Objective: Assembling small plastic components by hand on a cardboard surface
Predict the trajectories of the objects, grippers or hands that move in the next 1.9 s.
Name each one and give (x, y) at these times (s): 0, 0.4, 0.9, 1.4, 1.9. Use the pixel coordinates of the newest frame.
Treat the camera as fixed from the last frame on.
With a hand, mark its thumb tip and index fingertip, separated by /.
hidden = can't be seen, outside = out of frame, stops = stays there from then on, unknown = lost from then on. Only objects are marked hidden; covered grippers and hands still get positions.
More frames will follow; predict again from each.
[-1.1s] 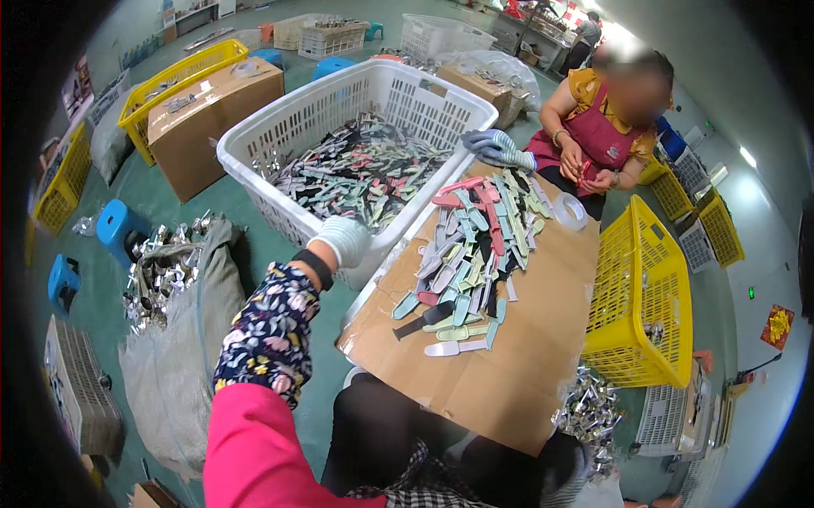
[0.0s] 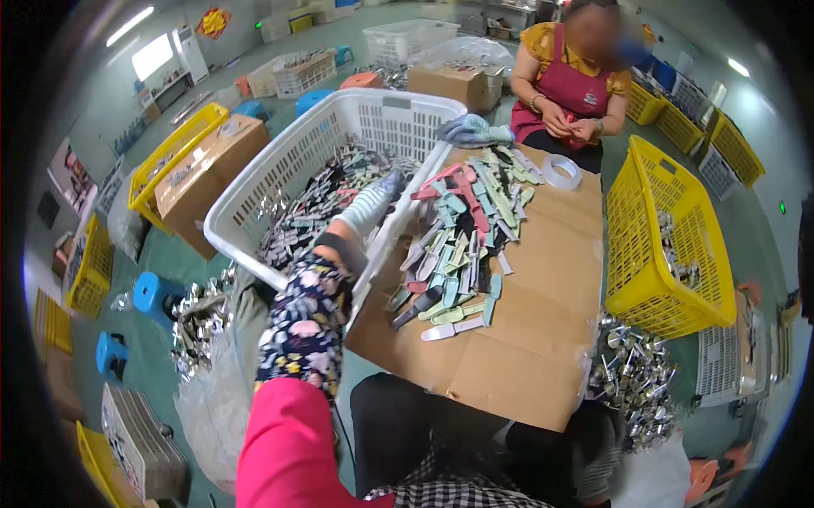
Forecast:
left hand: (397, 179)/(403, 187) (427, 152)/(421, 172) (404, 174)/(403, 219) (385, 170)/(379, 181) (426, 152)/(431, 151)

